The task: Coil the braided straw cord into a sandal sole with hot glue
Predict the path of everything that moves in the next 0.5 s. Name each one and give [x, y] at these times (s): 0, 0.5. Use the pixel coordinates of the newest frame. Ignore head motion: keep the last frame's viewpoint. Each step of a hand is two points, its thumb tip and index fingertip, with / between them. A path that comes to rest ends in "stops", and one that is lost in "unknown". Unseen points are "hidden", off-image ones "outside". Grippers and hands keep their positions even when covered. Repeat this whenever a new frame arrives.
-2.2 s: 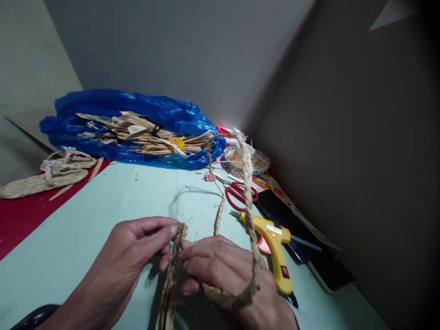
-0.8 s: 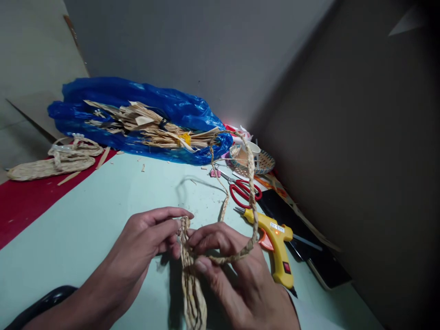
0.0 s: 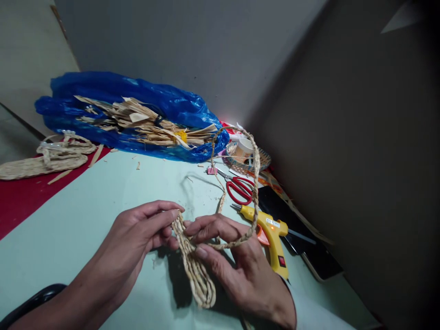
right hand: [196, 250]/[192, 252] [204, 237]/[199, 238]

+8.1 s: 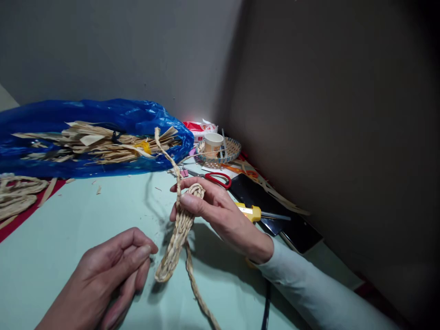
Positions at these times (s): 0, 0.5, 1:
coiled braided straw sole with trailing cord: [179, 233] [182, 245] [170, 253]
left hand: [157, 239]/[148, 275] [160, 245]/[142, 261] [150, 231]/[134, 262]
right hand: [176, 193]/[176, 191] [173, 198]/[172, 198] [156, 269]/[169, 196]

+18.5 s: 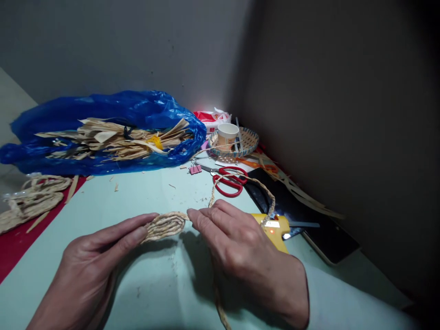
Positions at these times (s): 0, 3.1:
coiled braided straw sole with trailing cord: [164, 226] [183, 231]
right hand: [201, 230]/[188, 217] [198, 235]/[179, 197]

